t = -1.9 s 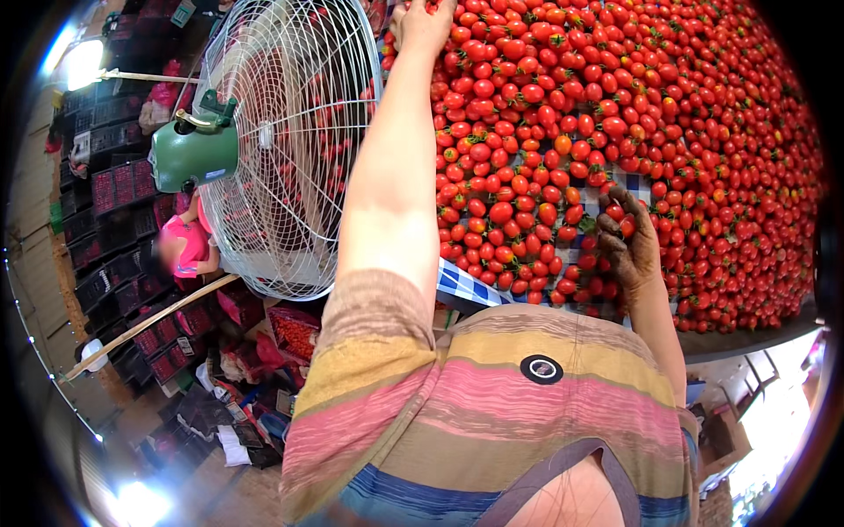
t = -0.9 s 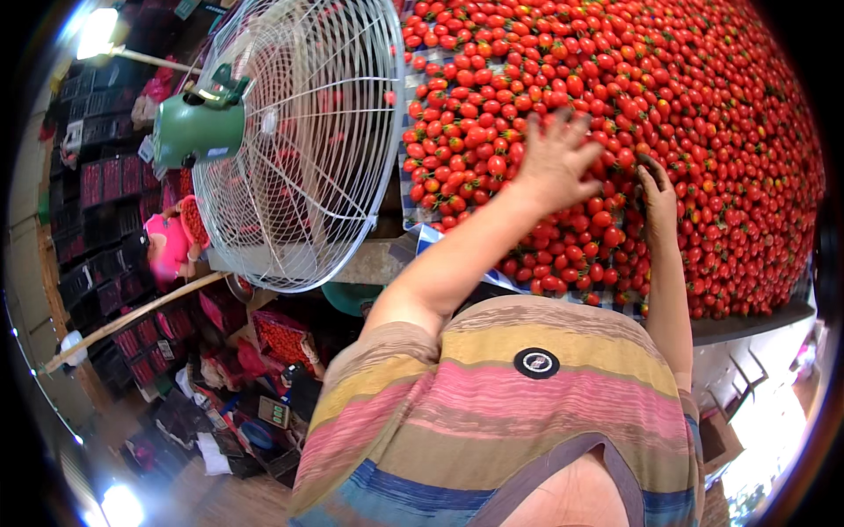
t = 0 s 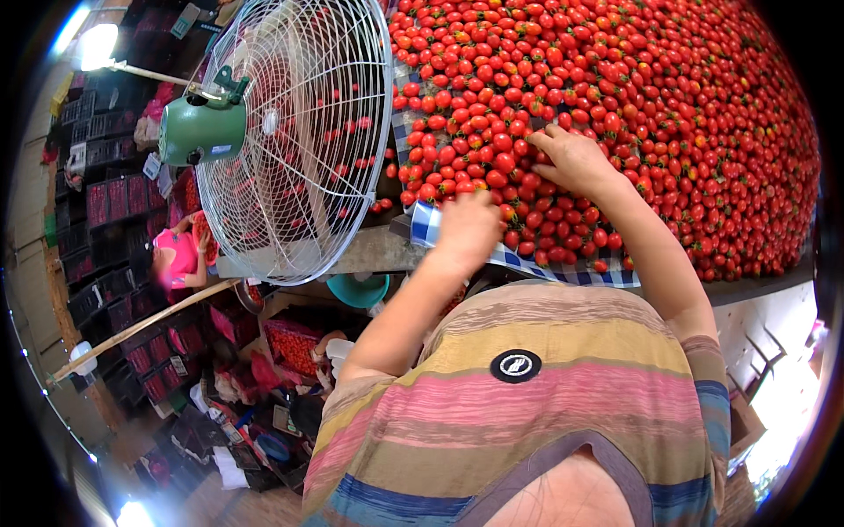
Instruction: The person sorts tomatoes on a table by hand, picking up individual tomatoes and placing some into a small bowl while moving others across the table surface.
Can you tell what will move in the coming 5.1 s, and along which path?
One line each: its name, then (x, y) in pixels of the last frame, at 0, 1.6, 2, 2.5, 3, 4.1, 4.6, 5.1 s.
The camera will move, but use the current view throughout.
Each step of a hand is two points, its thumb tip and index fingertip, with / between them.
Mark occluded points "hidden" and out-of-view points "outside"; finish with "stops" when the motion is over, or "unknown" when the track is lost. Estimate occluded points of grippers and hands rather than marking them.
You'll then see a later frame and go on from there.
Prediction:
pile of red cherry tomatoes: (574, 125) (580, 124) (570, 98) (576, 111) (598, 124) (619, 161) (587, 138) (566, 117)
handful of cherry tomatoes: hidden (587, 204) (572, 201) (629, 196) (643, 273) hidden hidden hidden
left hand: (496, 230)/(490, 221) (509, 179)/(511, 151) (552, 179)/(548, 158) (490, 65)/(474, 41) (518, 148)/(519, 135) (520, 211)/(537, 177) (442, 217)/(430, 181) (488, 226)/(489, 200)
right hand: (539, 169)/(532, 138) (590, 198)/(578, 186) (590, 172)/(561, 176) (653, 182)/(632, 182) (668, 259)/(652, 244) (724, 342)/(731, 332) (661, 240)/(667, 221) (574, 257)/(566, 216)

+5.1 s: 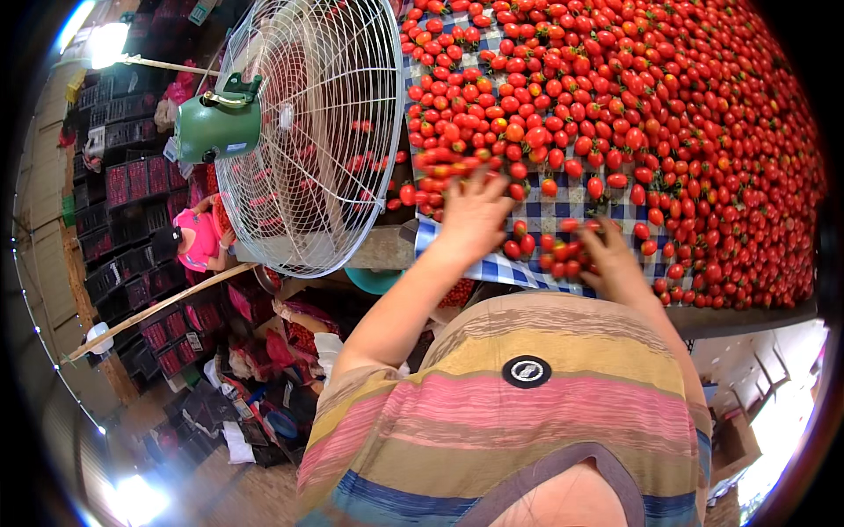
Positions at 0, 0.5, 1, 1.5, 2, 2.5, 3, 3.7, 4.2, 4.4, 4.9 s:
pile of red cherry tomatoes: (587, 125) (582, 101) (570, 86) (566, 84) (580, 85) (594, 98) (596, 130) (586, 115) (594, 99) (589, 84) (575, 91)
left hand: (500, 231)/(502, 205) (573, 150)/(564, 105) (456, 187)/(433, 157) (472, 200)/(451, 169) (472, 199)/(453, 173) (524, 221)/(523, 194) (484, 206)/(475, 178) (491, 171)/(483, 146) (483, 115)/(474, 97) (488, 55)/(476, 37) outside
right hand: (583, 270)/(578, 228) (633, 63)/(641, 41) (521, 123)/(503, 90) (447, 58)/(432, 31) (564, 24)/(568, 2) (532, 161)/(515, 140) (673, 154)/(685, 126) (666, 150)/(674, 121) (571, 134)/(574, 97) (544, 114)/(542, 84) outside

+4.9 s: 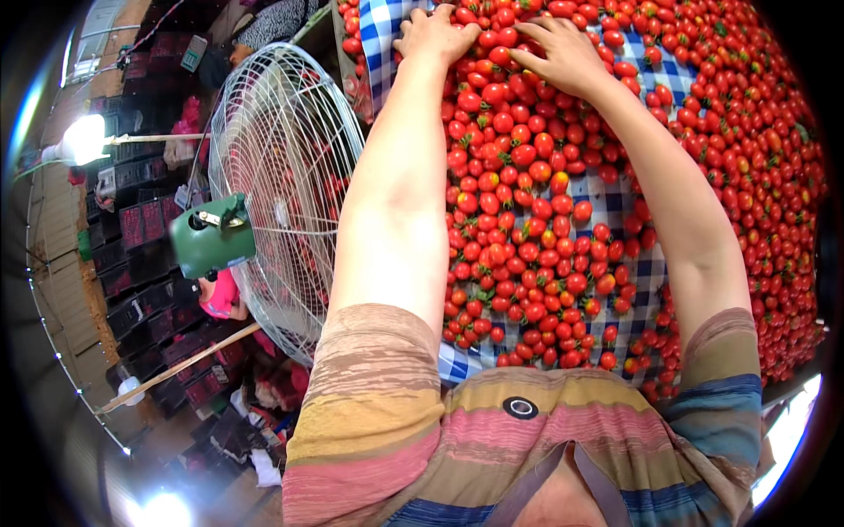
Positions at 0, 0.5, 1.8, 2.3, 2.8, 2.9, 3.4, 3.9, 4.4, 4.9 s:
pile of red cherry tomatoes: (580, 178) (575, 220) (590, 266) (570, 263) (577, 270) (579, 268) (580, 246) (594, 241) (600, 249) (600, 238)
handful of cherry tomatoes: hidden hidden hidden hidden hidden hidden hidden hidden (635, 318) (598, 322)
left hand: (477, 28)/(442, 6) (469, 246)/(457, 233) (538, 269)/(532, 242) (571, 368)/(585, 356) (462, 313)/(460, 295) (486, 295)/(486, 283) (513, 273)/(501, 255) (481, 304)/(474, 296) (507, 241)/(492, 214) (527, 237)/(522, 209)
right hand: (517, 52)/(522, 24) (598, 243)/(594, 216) (734, 275)/(754, 257) (733, 267)/(751, 246) (733, 267)/(751, 248) (732, 268)/(749, 247) (599, 290)/(602, 261) (529, 329)/(530, 301) (653, 304)/(632, 286) (610, 298)/(589, 290)

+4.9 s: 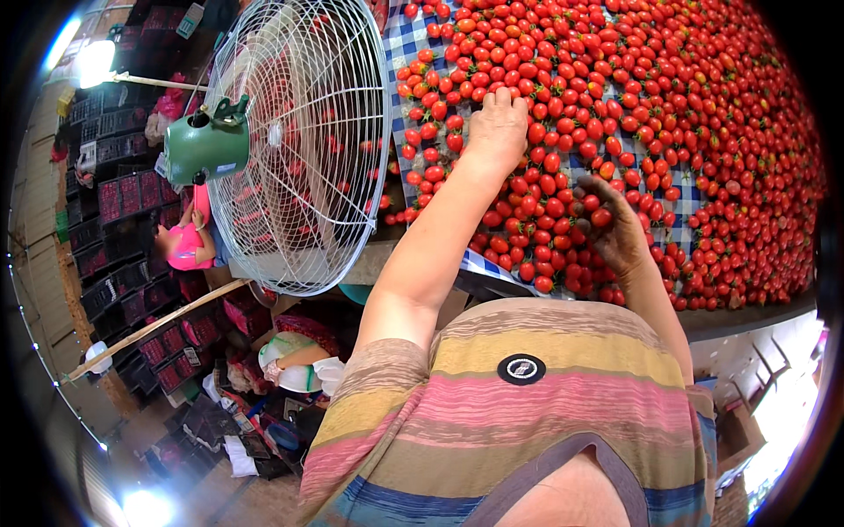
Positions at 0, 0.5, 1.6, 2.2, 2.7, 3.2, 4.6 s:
pile of red cherry tomatoes: (587, 138) (582, 138) (603, 160) (618, 189) (618, 165) (586, 146) (613, 108)
handful of cherry tomatoes: (595, 212) (586, 206) (688, 259) (697, 372) hidden hidden hidden
left hand: (521, 138)/(515, 111) (526, 176)/(518, 157) (488, 179)/(468, 142) (581, 258)/(597, 242) (475, 234)/(487, 212) (492, 259)/(497, 245) (550, 178)/(548, 158)
right hand: (604, 184)/(583, 182) (583, 181)/(570, 175) (708, 253)/(697, 234) (711, 374)/(709, 359) (706, 304)/(720, 295) (648, 279)/(654, 247) (675, 198)/(681, 185)

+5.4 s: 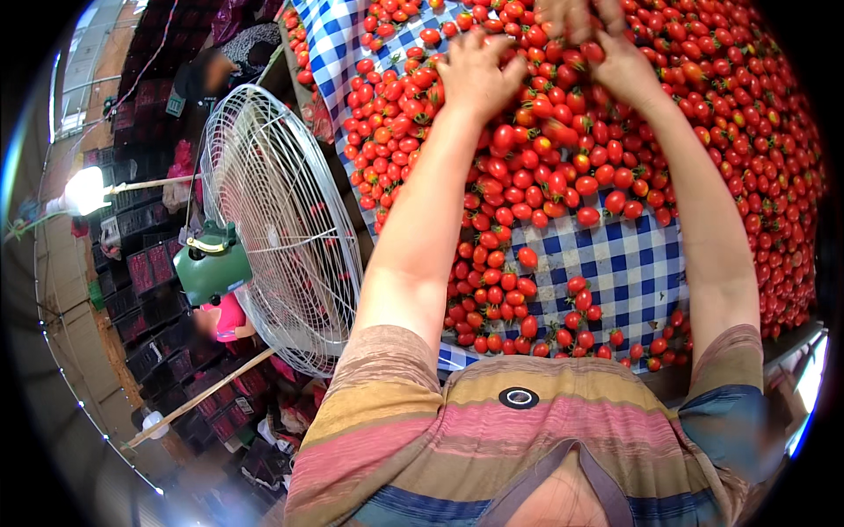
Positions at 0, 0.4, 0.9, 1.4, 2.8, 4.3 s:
pile of red cherry tomatoes: (567, 152) (550, 193) (562, 209) (549, 207) (561, 235) (545, 165)
handful of cherry tomatoes: hidden hidden hidden (583, 324) (633, 315) (577, 278)
left hand: (515, 59)/(504, 41) (426, 89)/(417, 79) (423, 196)/(406, 183) (571, 302)/(572, 269) (551, 306)/(551, 286) (397, 96)/(393, 91)
right hand: (590, 54)/(580, 26) (616, 188)/(614, 151) (676, 276)/(682, 255) (602, 282)/(569, 277) (650, 290)/(634, 269) (603, 253)/(568, 242)

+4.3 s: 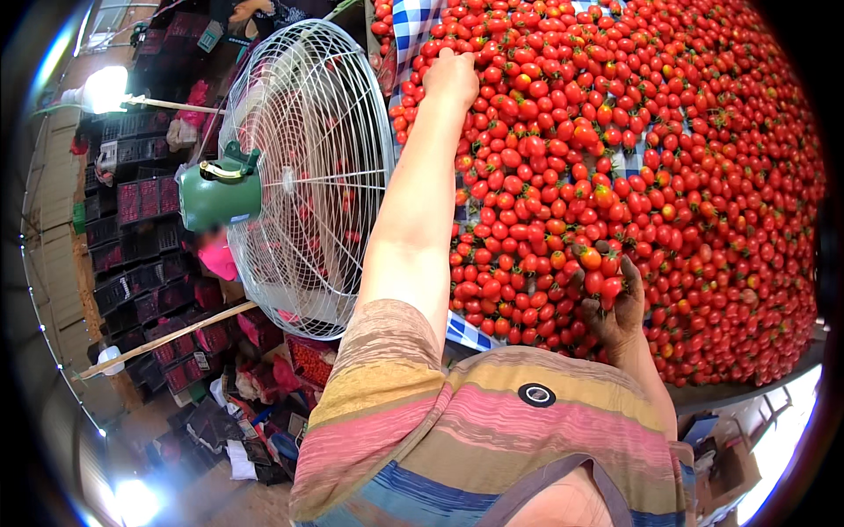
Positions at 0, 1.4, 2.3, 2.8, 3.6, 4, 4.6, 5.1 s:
pile of red cherry tomatoes: (587, 171) (599, 175) (608, 219) (625, 272) (588, 231) (568, 220) (574, 214) (590, 229)
handful of cherry tomatoes: (600, 274) (592, 270) (655, 364) (678, 411) hidden hidden hidden hidden
left hand: (474, 71)/(470, 66) (571, 50)/(546, 21) (496, 294)/(496, 264) (530, 316)/(543, 290) (563, 284)/(574, 252) (462, 293)/(453, 265) (509, 302)/(505, 273) (482, 251)/(473, 224)
right hand: (627, 256)/(598, 240) (626, 252)/(596, 238) (682, 369)/(677, 337) (698, 431)/(698, 422) (661, 288)/(674, 260) (609, 188)/(617, 144) (546, 285)/(533, 251) (653, 281)/(667, 252)

